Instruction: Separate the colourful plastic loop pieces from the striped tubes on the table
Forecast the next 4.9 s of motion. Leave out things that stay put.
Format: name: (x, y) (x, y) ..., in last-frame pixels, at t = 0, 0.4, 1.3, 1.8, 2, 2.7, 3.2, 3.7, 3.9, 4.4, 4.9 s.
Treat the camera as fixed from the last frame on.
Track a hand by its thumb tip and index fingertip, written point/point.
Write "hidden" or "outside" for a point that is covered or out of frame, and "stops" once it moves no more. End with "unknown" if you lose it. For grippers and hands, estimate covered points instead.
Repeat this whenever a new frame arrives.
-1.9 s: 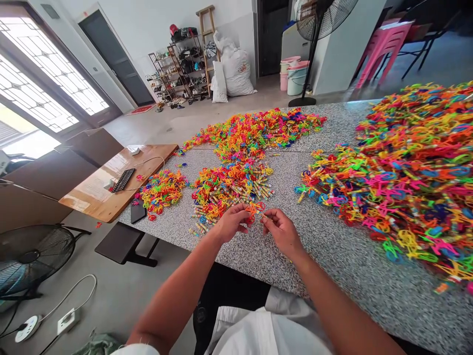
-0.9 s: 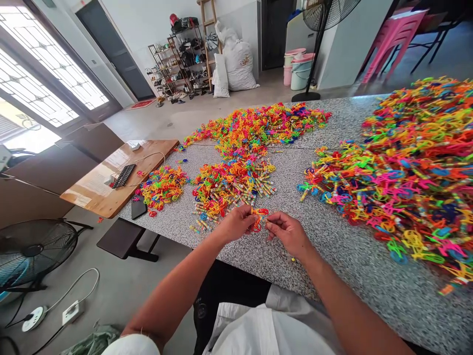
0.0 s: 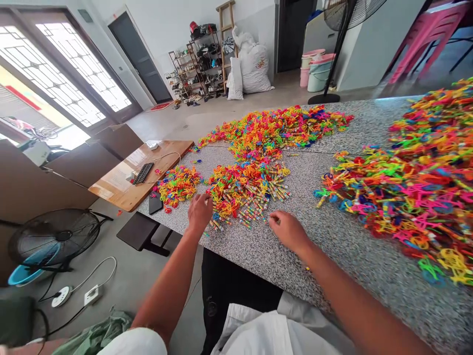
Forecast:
pink and yellow plastic loop toy: hidden hidden hidden (236, 202) (252, 209) (262, 210) (263, 211) (263, 217) (257, 221) (257, 224) hidden
striped tube: hidden hidden hidden (254, 221) (257, 221) (265, 221) (265, 223) (270, 227) (262, 233) (264, 233) (270, 234)
left hand: (210, 202)/(211, 201) (214, 216)/(203, 209) (235, 210)/(236, 203) (235, 199)/(234, 196) (250, 206)/(246, 199) (256, 208)/(255, 211) (257, 213)/(257, 215) (258, 219)/(256, 221) (252, 224)/(251, 226) (252, 228)/(253, 230) (192, 190)/(189, 188)
right hand: (272, 218)/(270, 218) (266, 222)/(267, 222) (249, 236)/(247, 234) (256, 226)/(257, 224) (257, 224)/(258, 222) (264, 225)/(265, 222) (270, 226)/(269, 223) (271, 232)/(270, 228) (265, 237)/(265, 234) (267, 236)/(265, 234) (275, 237)/(274, 237)

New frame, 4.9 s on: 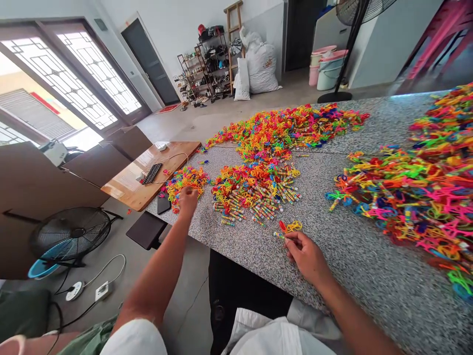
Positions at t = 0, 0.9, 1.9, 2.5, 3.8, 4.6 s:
striped tube: (279, 236) (311, 230) (301, 243) (301, 237) hidden hidden
yellow loop toy with red wheel: (290, 227) (296, 234) (292, 245) (290, 238) hidden hidden
left hand: (199, 189)/(197, 187) (292, 238)/(291, 237) (294, 247)/(286, 246) (283, 241)/(282, 230) (226, 204)/(224, 195) (198, 183)/(190, 175)
right hand: (284, 239)/(283, 239) (318, 234)/(316, 232) (308, 246)/(304, 242) (305, 239)/(303, 237) (267, 232)/(268, 234) (267, 235)/(268, 237)

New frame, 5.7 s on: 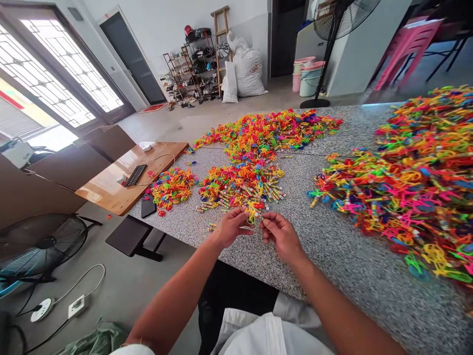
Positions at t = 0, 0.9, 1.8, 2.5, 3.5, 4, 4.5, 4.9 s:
yellow, green and red loop toy: (253, 210) (260, 217) (329, 186) hidden hidden hidden hidden hidden
yellow loop toy with dark blue wheel: hidden hidden hidden hidden (219, 197) (252, 214) (255, 218) (286, 204)
left hand: (251, 214)/(248, 216) (257, 216)/(255, 219) (216, 199)/(217, 198) (220, 214)/(225, 206) (223, 197)/(218, 199) (252, 212)/(249, 213) (257, 215)/(252, 220) (241, 208)/(242, 207)
right hand: (264, 220)/(264, 218) (271, 226)/(270, 222) (327, 196)/(327, 195) (250, 215)/(250, 214) (255, 216)/(257, 213) (264, 212)/(265, 212) (266, 217)/(265, 215) (300, 204)/(300, 202)

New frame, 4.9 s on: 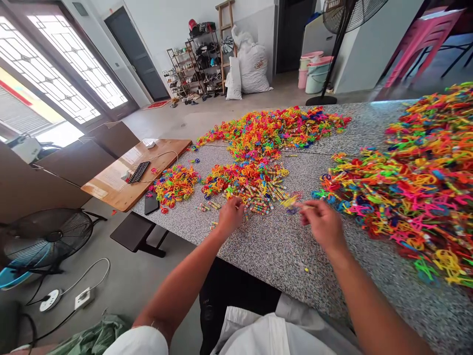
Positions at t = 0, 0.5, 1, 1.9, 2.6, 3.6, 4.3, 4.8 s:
yellow and orange loop toy: hidden hidden (248, 205) (255, 214) (257, 219) (324, 180) hidden hidden
left hand: (244, 207)/(245, 206) (243, 205)/(240, 195) (246, 212)/(244, 207) (253, 216)/(250, 206) (257, 218)/(256, 215) (213, 194)/(211, 191) (219, 198)/(220, 187) (218, 200)/(224, 191)
right hand: (305, 205)/(305, 203) (258, 214)/(256, 212) (262, 208)/(264, 209) (264, 214)/(263, 214) (269, 216)/(269, 219) (336, 188)/(328, 189) (264, 224)/(262, 223) (282, 220)/(285, 221)

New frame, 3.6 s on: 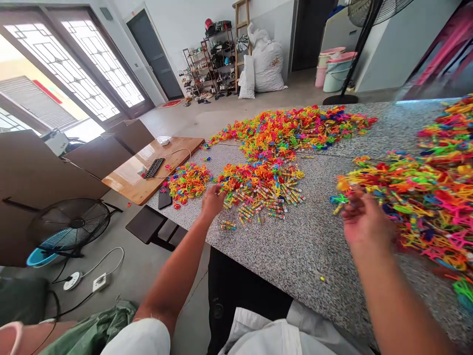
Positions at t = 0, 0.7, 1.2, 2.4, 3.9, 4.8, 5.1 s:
yellow loop toy with blue wheels: hidden hidden hidden hidden hidden (240, 199) (265, 209)
left hand: (225, 193)/(223, 189) (231, 197)/(232, 186) (230, 199)/(236, 190) (241, 199)/(236, 198) (237, 197)/(237, 191) (240, 203)/(236, 199) (261, 210)/(258, 209)
right hand: (360, 194)/(351, 194) (276, 226)/(274, 225) (296, 224)/(299, 225) (283, 227)/(280, 224) (350, 204)/(350, 205) (271, 213)/(273, 215) (273, 216)/(275, 213)

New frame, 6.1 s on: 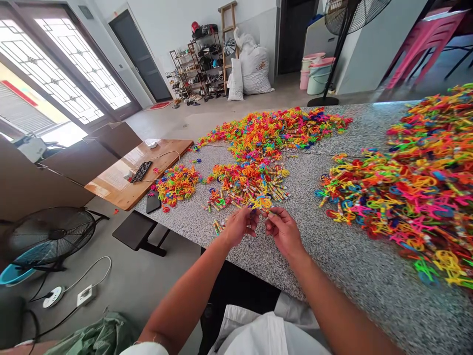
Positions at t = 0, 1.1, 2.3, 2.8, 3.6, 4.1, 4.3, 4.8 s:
yellow loop toy with blue wheels: (261, 206) (269, 223) (268, 226) (266, 227) (264, 233) (266, 231) (266, 232) (265, 236)
left hand: (252, 209)/(260, 215) (253, 206)/(255, 214) (265, 221)/(260, 226) (263, 223)/(258, 227) (263, 229)/(257, 230) (268, 230)/(263, 229) (267, 230)/(264, 228) (265, 228)/(262, 228)
right hand: (269, 215)/(271, 211) (281, 218)/(280, 213) (281, 222)/(281, 217) (276, 224)/(277, 219) (273, 226)/(272, 223) (275, 225)/(275, 222) (274, 228)/(275, 224) (273, 230)/(273, 225)

